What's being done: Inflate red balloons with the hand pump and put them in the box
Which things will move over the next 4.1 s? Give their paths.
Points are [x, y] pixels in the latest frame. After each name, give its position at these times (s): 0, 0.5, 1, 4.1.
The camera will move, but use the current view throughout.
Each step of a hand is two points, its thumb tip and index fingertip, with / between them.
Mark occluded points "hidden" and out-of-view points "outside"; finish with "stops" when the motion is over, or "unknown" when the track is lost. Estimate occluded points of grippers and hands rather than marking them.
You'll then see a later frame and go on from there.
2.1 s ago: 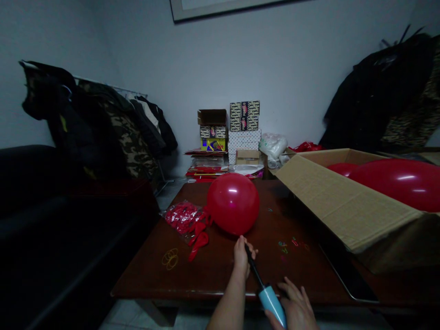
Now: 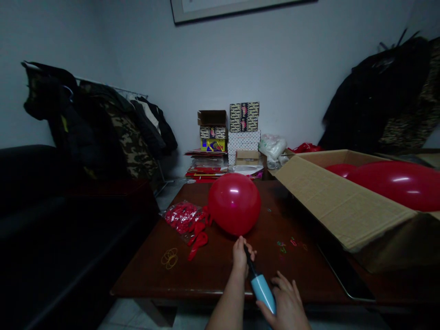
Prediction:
light blue hand pump: [263, 291] [287, 329] [266, 293] [269, 299]

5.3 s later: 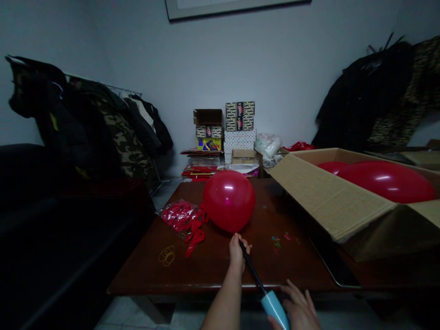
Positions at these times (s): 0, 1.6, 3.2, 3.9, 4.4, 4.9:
light blue hand pump: [273, 306] [273, 305] [274, 298] [262, 279] [295, 327] [277, 299]
right hand: [272, 316]/[279, 311] [270, 313]/[276, 306] [265, 303]/[271, 295] [258, 284]/[264, 279] unknown

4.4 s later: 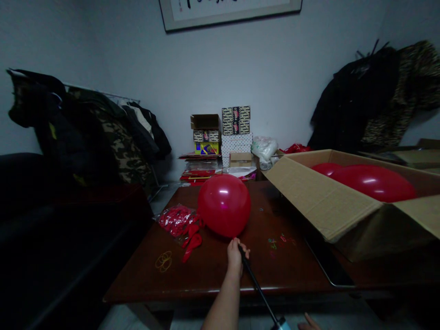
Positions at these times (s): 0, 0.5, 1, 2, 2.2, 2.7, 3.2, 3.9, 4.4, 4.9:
inflated red balloon: [224, 206] [224, 205] [224, 203] [219, 200] [216, 200] [216, 197] [211, 205] [226, 199] [236, 201] [216, 212]
light blue hand pump: [281, 324] [267, 302] [251, 273] [250, 261] [252, 262] [263, 272] [252, 264] [258, 261] stops
left hand: [236, 235]/[238, 243] [235, 235]/[237, 242] [232, 233]/[234, 240] [231, 223]/[233, 229] [231, 222]/[234, 228] [222, 219]/[224, 225] [230, 231]/[234, 231] [245, 233]/[248, 233] stops

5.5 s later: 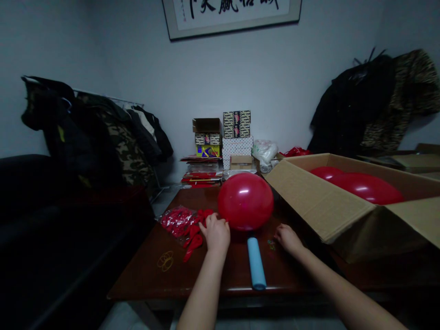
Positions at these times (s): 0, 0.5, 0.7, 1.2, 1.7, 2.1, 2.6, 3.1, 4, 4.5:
inflated red balloon: [245, 202] [259, 194] [264, 205] [240, 204] [245, 202] [237, 204] [226, 214] [232, 215] [236, 210] [224, 213]
small rubber band: hidden hidden hidden hidden [251, 215] [229, 217] [226, 220] [226, 220] [222, 229] [219, 216]
left hand: [226, 222]/[228, 223] [226, 217]/[230, 218] [225, 216]/[230, 219] [226, 218]/[229, 220] [235, 218]/[235, 219] [227, 218]/[228, 221] [226, 221]/[226, 226] [223, 221]/[225, 227] [216, 220]/[218, 223] [219, 223]/[221, 228]

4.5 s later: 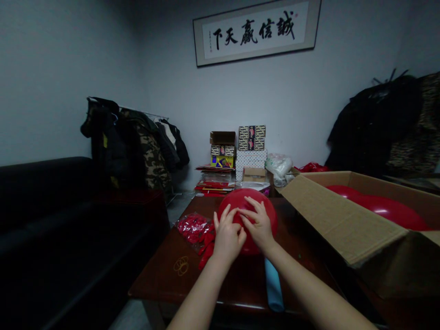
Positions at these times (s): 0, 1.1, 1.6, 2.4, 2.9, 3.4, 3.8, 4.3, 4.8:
inflated red balloon: [247, 221] [241, 225] [236, 226] [238, 231] [240, 230] [231, 232] stops
small rubber band: [242, 223] [233, 230] [229, 231] [230, 233] [229, 230] [225, 231] [227, 227] [224, 231] [230, 231]
left hand: [242, 229]/[244, 235] [233, 232]/[235, 232] [230, 233]/[229, 235] [228, 236]/[234, 234] [227, 234]/[233, 234] [219, 231]/[221, 236] [218, 221]/[227, 226] [210, 219]/[212, 230] [223, 228]/[235, 222]
right hand: [243, 216]/[238, 211] [234, 233]/[231, 228] [232, 233]/[231, 232] [230, 234]/[228, 234] [232, 232]/[230, 232] stops

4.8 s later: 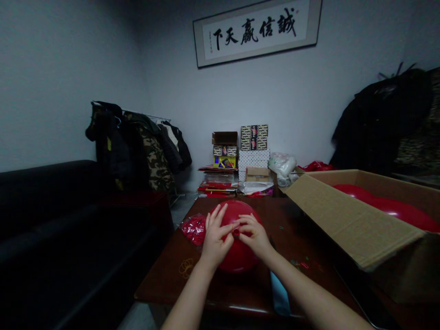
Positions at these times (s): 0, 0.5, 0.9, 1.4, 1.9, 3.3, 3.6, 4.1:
inflated red balloon: [235, 236] [234, 237] [233, 237] [233, 236] [252, 234] [222, 236] stops
small rubber band: [235, 234] [234, 236] [235, 235] [233, 236] [235, 232] [240, 221] [238, 220] hidden
left hand: [229, 231]/[240, 225] [232, 240]/[236, 225] [235, 239]/[237, 227] [234, 237]/[236, 234] [236, 234]/[239, 236] [232, 232]/[236, 233] [234, 232]/[237, 234] [230, 233]/[231, 233]
right hand: [237, 233]/[236, 234] [235, 234]/[233, 233] [235, 235]/[232, 237] [234, 238]/[230, 237] [237, 232]/[236, 232] [245, 214]/[245, 210] [243, 215]/[238, 215] [232, 241]/[231, 230]

